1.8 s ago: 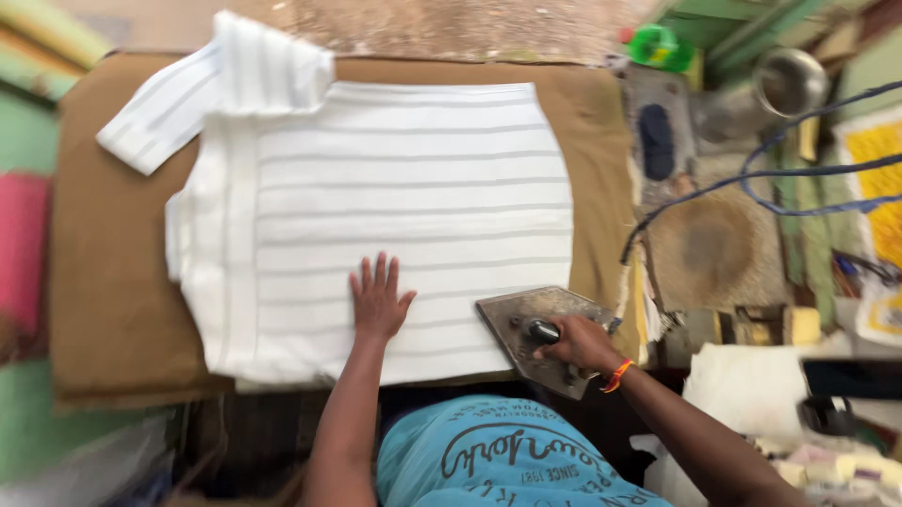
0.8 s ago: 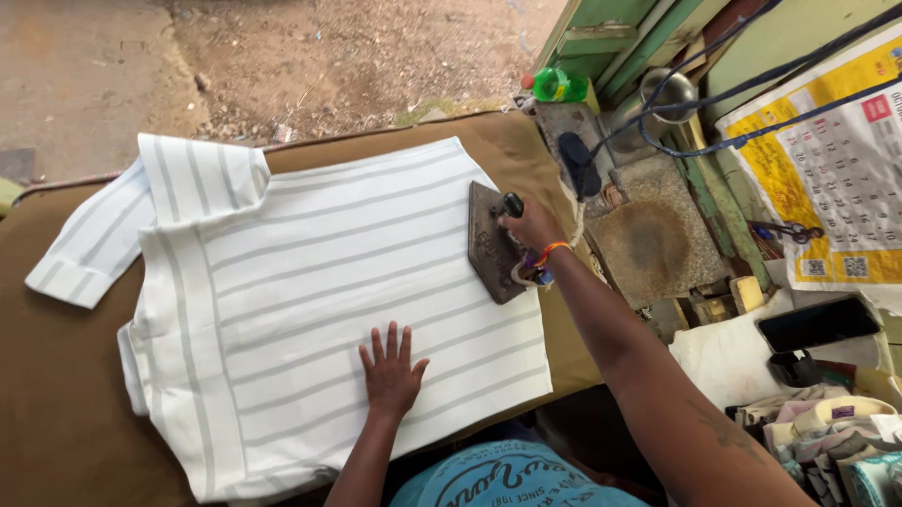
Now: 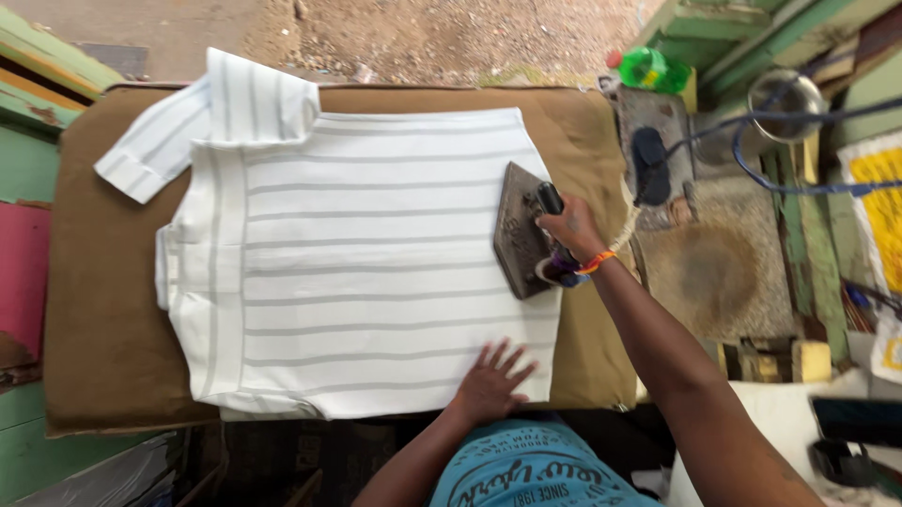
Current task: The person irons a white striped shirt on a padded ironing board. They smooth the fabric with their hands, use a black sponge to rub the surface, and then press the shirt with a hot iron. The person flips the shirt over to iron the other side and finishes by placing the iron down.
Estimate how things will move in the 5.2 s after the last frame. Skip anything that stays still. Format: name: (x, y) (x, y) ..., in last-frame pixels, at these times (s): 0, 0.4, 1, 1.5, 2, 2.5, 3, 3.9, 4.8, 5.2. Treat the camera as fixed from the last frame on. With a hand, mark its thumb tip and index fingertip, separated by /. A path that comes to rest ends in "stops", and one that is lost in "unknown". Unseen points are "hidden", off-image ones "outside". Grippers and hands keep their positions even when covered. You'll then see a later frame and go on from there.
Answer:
heavy metal iron with black handle: (531, 230) (515, 184) (408, 193) (301, 206) (319, 221) (348, 206) (276, 207) (482, 187) (536, 222) (537, 250)
left hand: (527, 400)/(533, 363) (398, 318)/(380, 285) (383, 323)/(363, 285) (365, 405)/(363, 357) (200, 290)/(188, 293) (239, 210)/(218, 222) (182, 205)/(171, 185) (452, 382)/(451, 344) (533, 451)/(554, 414) (315, 387)/(319, 378)
right hand: (538, 220)/(543, 215) (515, 172)/(529, 157) (400, 178)/(406, 174) (290, 185)/(292, 174) (307, 220)/(308, 209) (332, 205)/(341, 191) (264, 188)/(263, 180) (497, 168)/(502, 146) (563, 216)/(561, 168) (548, 243)/(565, 195)

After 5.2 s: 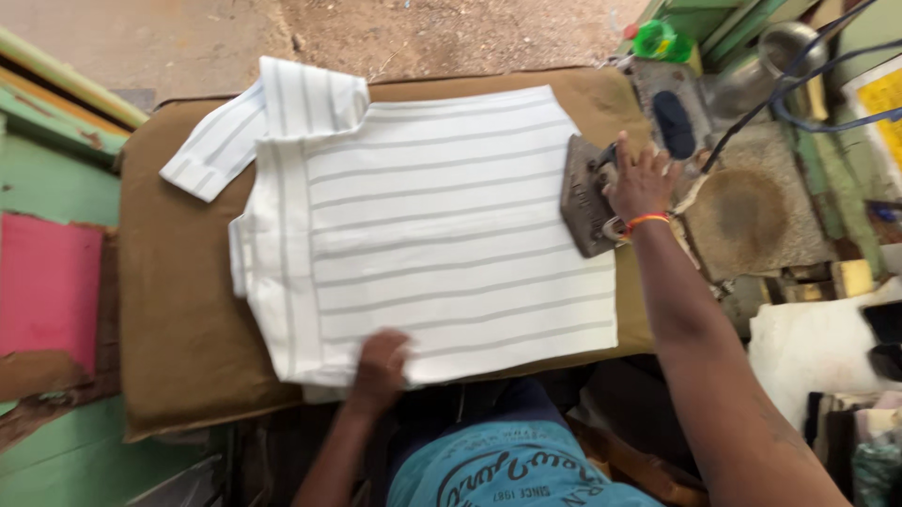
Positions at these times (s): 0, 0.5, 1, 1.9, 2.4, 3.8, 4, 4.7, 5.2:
heavy metal iron with black handle: (595, 194) (631, 192) (612, 188) (610, 296) (552, 336) (773, 271) (768, 214) stops
left hand: (404, 354)/(406, 346) (362, 423)/(358, 418) (406, 410)/(399, 400) (473, 396)/(472, 392) (464, 425)/(454, 422) (427, 443)/(412, 446) (430, 431)/(423, 427) (520, 287)/(513, 285) (720, 408)/(712, 411)
right hand: (609, 184)/(624, 130) (592, 326)/(592, 314) (622, 181)/(634, 139) (616, 299)/(617, 254) (559, 370)/(513, 334) (783, 254)/(782, 249) (751, 421)/(734, 416) (642, 484)/(632, 485) (766, 488)/(764, 478)

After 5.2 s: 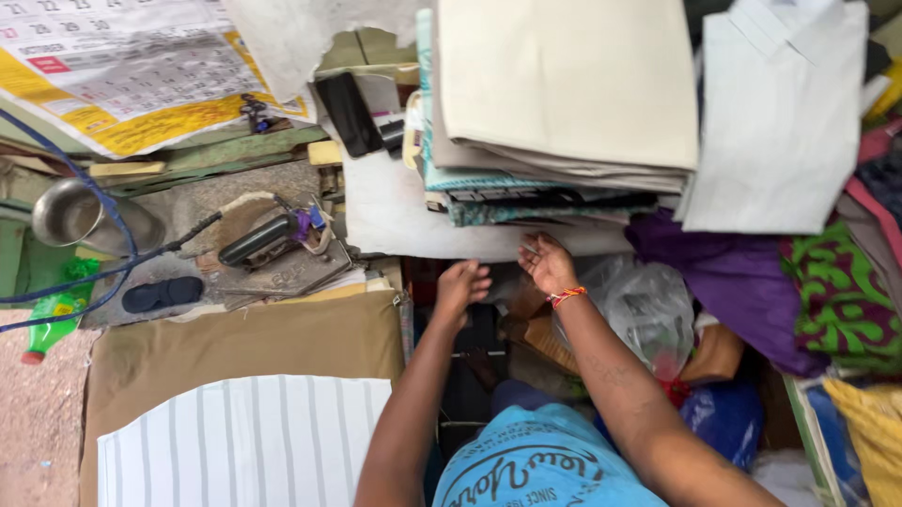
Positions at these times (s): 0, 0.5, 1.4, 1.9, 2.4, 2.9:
folded newspaper with a woman's picture: hidden hidden (528, 277) (542, 300) (380, 424) (359, 468)
left hand: (475, 263)/(480, 263) (474, 238)/(477, 244) (505, 281)/(506, 288) (517, 337)/(522, 341) outside/(373, 505) outside
right hand: (539, 233)/(531, 230) (540, 230)/(534, 227) (554, 235)/(550, 227) (547, 235)/(543, 230) (518, 259)/(513, 262) outside

